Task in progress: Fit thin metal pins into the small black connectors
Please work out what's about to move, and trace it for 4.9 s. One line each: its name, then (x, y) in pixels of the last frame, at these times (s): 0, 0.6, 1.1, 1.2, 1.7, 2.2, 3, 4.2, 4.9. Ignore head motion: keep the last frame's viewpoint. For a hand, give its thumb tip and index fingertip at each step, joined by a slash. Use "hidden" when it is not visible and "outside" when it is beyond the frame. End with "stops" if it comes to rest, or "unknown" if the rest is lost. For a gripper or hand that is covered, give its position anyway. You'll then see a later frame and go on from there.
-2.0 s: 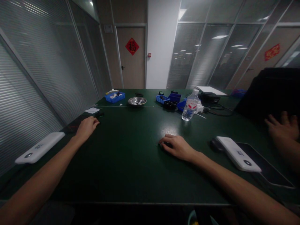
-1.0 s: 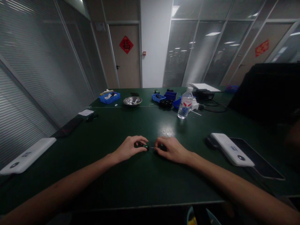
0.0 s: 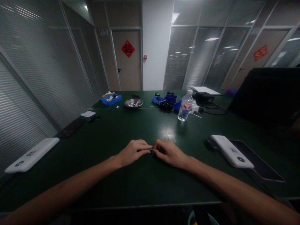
small black-handled tool with thin metal tip: (159, 150) (159, 150) (157, 147) (157, 147) (165, 140) stops
small black connector: (145, 150) (145, 149) (143, 147) (143, 148) (143, 148) (143, 147) (100, 129) hidden hidden
left hand: (150, 152)/(155, 148) (150, 152)/(154, 149) (148, 150)/(150, 147) (147, 152)/(149, 149) (146, 153)/(149, 150) (148, 152)/(149, 149) (104, 131)/(105, 128) (88, 129)/(90, 126) (87, 128)/(88, 126)
right hand: (155, 151)/(155, 150) (155, 151)/(150, 149) (158, 149)/(151, 143) (159, 147)/(152, 140) (164, 141)/(162, 140) stops

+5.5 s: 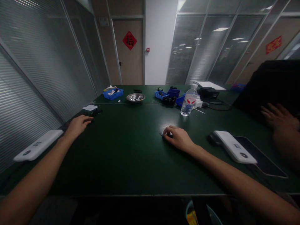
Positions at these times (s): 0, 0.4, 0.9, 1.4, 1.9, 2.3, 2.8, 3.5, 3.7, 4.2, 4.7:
small black-handled tool with thin metal tip: (167, 135) (167, 134) (167, 134) (167, 135) (167, 135) (165, 137) (161, 143) stops
small black connector: hidden hidden hidden hidden (90, 121) (131, 131) (145, 140) (145, 140) (145, 141) stops
left hand: (92, 121)/(93, 119) (91, 122)/(94, 120) (91, 122)/(92, 120) (91, 122)/(91, 121) (91, 122)/(92, 121) (130, 133)/(134, 133) (147, 142)/(150, 139) (147, 142)/(150, 141) (147, 142)/(150, 141) (148, 146)/(151, 144) (147, 146)/(152, 144)
right hand: (165, 136)/(164, 135) (165, 136)/(164, 135) (165, 136)/(164, 135) (165, 136)/(164, 135) (165, 136)/(164, 135) (163, 138)/(161, 137) (159, 145)/(157, 143) stops

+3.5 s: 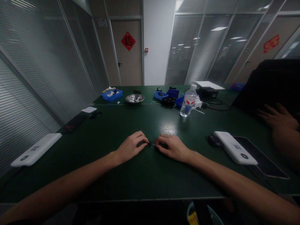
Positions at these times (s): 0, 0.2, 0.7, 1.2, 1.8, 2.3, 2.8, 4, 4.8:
small black connector: (145, 143) (145, 144) (145, 145) (145, 146) (146, 146) (146, 145) (147, 148) (146, 151) (146, 151)
left hand: (146, 145)/(149, 144) (146, 145)/(149, 144) (147, 149)/(150, 147) (147, 149)/(151, 146) (148, 150)/(153, 146) (147, 149)/(153, 145) (147, 151)/(154, 146) (149, 152)/(155, 148) (151, 153)/(156, 152)
right hand: (159, 148)/(156, 146) (158, 148)/(156, 146) (158, 148)/(156, 147) (158, 148)/(156, 147) (158, 149)/(156, 147) (158, 148)/(155, 147) (157, 150)/(154, 149) (157, 153)/(154, 151) (156, 154)/(154, 151)

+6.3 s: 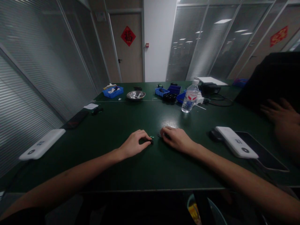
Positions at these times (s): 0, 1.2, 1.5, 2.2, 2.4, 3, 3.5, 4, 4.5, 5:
small black connector: (147, 140) (114, 125) (85, 120) hidden hidden hidden hidden hidden hidden hidden
left hand: (150, 143)/(152, 141) (115, 127)/(117, 124) (88, 121)/(88, 117) (89, 120)/(91, 118) stops

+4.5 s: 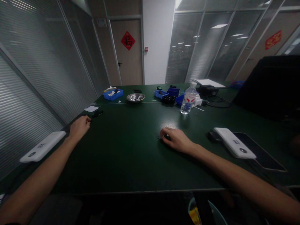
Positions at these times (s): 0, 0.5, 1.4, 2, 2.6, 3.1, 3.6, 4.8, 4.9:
small black-handled tool with thin metal tip: (165, 137) (166, 137) (165, 137) (163, 141) stops
small black connector: hidden hidden (90, 121) (145, 143) stops
left hand: (90, 122)/(91, 121) (91, 122)/(91, 121) (92, 122)/(92, 121) (147, 145)/(150, 145) (149, 147)/(151, 142) (149, 147)/(152, 144) (149, 147)/(152, 144) (149, 146)/(154, 141) (149, 147)/(153, 141)
right hand: (164, 139)/(162, 137) (164, 139)/(162, 137) (164, 140)/(162, 137) (161, 143)/(160, 142) (159, 147)/(158, 146) (159, 147)/(157, 146) (159, 147)/(157, 146) (159, 145)/(158, 144) (159, 145)/(158, 144)

